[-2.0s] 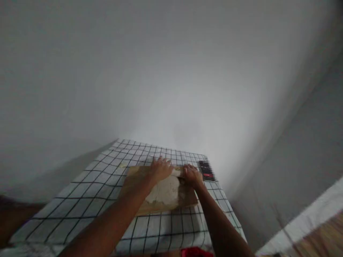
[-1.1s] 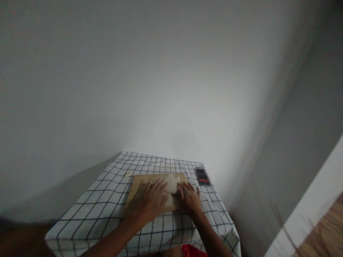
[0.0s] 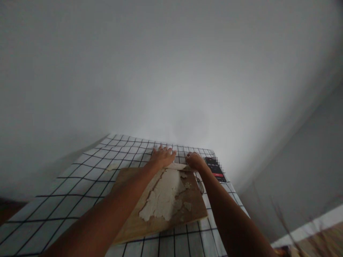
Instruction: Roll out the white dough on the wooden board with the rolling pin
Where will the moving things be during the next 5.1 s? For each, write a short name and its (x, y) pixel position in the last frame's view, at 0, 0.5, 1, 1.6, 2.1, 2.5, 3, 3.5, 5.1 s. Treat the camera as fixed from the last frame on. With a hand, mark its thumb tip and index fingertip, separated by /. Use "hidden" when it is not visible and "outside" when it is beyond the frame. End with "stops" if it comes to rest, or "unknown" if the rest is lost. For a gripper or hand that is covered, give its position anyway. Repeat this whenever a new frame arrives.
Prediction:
wooden rolling pin: (177, 166) (178, 169) (178, 177) (170, 207) (173, 194) (178, 175) (179, 168) (180, 169) (173, 201)
left hand: (176, 153)/(173, 152) (173, 160)/(172, 155) (171, 170)/(173, 164) (164, 216)/(169, 191) (168, 188)/(170, 176) (175, 167)/(173, 161) (180, 152)/(176, 152) (179, 154)/(175, 154) (169, 203)/(171, 186)
right hand: (188, 159)/(187, 159) (186, 164)/(183, 164) (187, 177)/(185, 172) (186, 199)/(180, 193) (185, 187)/(181, 180) (187, 174)/(185, 171) (190, 159)/(190, 157) (190, 163)/(190, 163) (187, 201)/(179, 191)

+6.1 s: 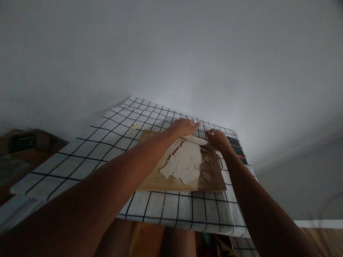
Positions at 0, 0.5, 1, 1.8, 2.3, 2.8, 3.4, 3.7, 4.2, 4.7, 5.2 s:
wooden rolling pin: (196, 140) (195, 139) (198, 143) (194, 160) (193, 167) (197, 155) (199, 145) (198, 142) (198, 141) (199, 145) (199, 154)
left hand: (202, 123)/(193, 127) (201, 123)/(192, 126) (198, 133)/(192, 130) unknown
right hand: (207, 131)/(208, 133) (207, 131)/(208, 134) (209, 139)/(209, 140) (205, 164)/(202, 156) (206, 171)/(198, 162) (209, 154)/(204, 151) (208, 140)/(207, 142) (208, 133)/(208, 138) (208, 132)/(209, 136) unknown

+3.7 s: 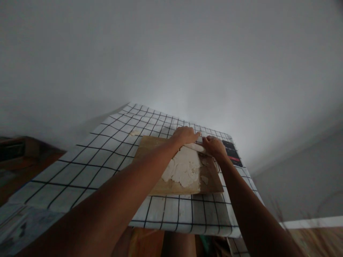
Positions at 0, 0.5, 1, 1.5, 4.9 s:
wooden rolling pin: (196, 146) (195, 146) (196, 149) (197, 158) (197, 150)
left hand: (202, 133)/(191, 135) (201, 134)/(191, 135) (198, 140)/(192, 137) (198, 152)/(195, 146) (196, 142)/(192, 139)

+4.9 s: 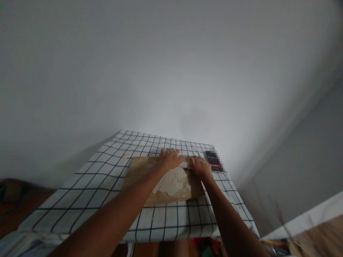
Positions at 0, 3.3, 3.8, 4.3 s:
left hand: (181, 156)/(179, 154) (184, 149)/(178, 151) stops
right hand: (192, 161)/(192, 162) (191, 150)/(193, 153) unknown

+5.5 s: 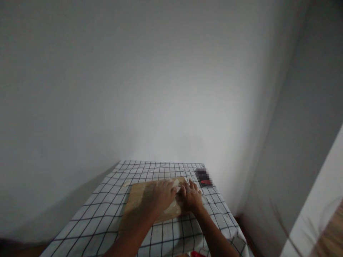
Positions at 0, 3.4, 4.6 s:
wooden rolling pin: (177, 191) (178, 183) (178, 185)
right hand: (183, 189)/(183, 185) (184, 179)/(186, 181) (184, 181)/(184, 183)

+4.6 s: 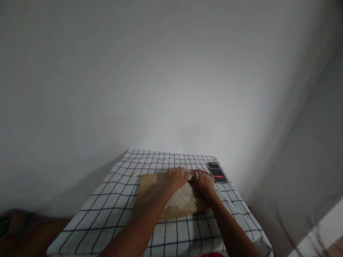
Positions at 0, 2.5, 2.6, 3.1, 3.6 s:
wooden rolling pin: (190, 178) (189, 175) (189, 175) (189, 177) (190, 186)
left hand: (187, 172)/(185, 173) (188, 168)/(185, 170) (187, 168)/(184, 171) (188, 172)/(186, 173) (189, 181)/(189, 174)

